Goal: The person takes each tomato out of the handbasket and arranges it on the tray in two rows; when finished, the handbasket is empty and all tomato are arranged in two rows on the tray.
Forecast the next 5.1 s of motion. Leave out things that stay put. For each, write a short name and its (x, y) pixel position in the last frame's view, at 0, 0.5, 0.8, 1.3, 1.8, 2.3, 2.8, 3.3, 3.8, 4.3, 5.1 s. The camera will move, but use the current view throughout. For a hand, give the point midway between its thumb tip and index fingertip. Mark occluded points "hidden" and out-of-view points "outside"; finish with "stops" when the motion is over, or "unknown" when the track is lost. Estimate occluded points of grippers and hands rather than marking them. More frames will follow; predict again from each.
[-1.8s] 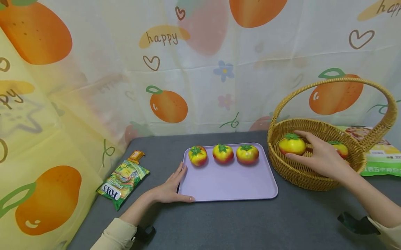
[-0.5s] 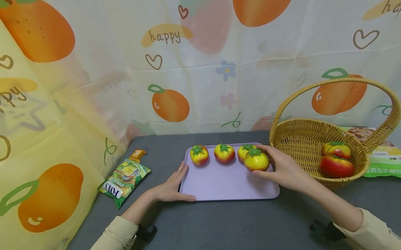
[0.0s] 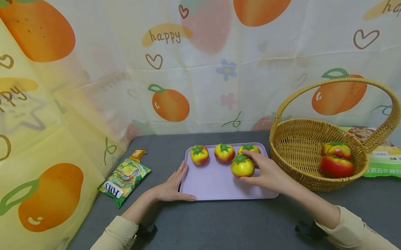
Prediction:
yellow tomato with green top: (242, 167) (229, 171) (221, 175) (212, 179) (203, 181) (200, 182) stops
right hand: (237, 165) (223, 170) (216, 173) (207, 178) (198, 180) (195, 180) (196, 181) (202, 180) (216, 176) (235, 171) (271, 160)

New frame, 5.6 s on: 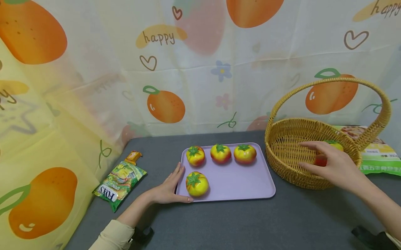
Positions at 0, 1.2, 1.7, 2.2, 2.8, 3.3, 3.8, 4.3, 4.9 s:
mostly red tomato with green top: (321, 160) (328, 164) (327, 163) (322, 164) (305, 158) (295, 155) (283, 152) (266, 159) (247, 170)
right hand: (294, 155) (315, 161) (316, 161) (310, 160) (296, 154) (287, 150) (275, 149) (257, 156) (239, 168)

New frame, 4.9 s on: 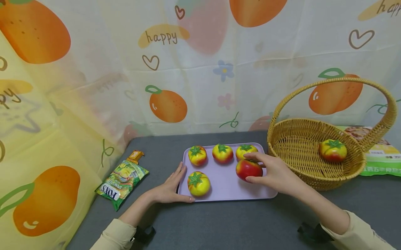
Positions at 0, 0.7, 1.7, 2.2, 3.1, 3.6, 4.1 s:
mostly red tomato with green top: (249, 171) (233, 176) (227, 181) (225, 183) (225, 187) stops
right hand: (241, 169) (224, 174) (219, 180) (219, 180) (237, 174) (259, 161) (279, 154)

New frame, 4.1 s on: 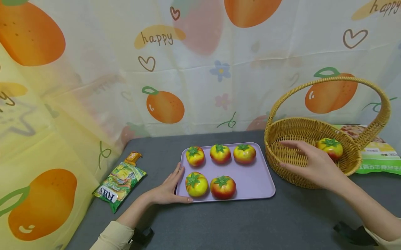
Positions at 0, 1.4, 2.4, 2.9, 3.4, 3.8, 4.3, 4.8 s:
yellow-red tomato with green top: (330, 149) (327, 148) (324, 147) (316, 149) (307, 150) (297, 149) (285, 152) (271, 160)
right hand: (276, 153) (315, 143) (316, 146) (306, 148) (296, 148) (288, 149) (276, 152) (261, 159)

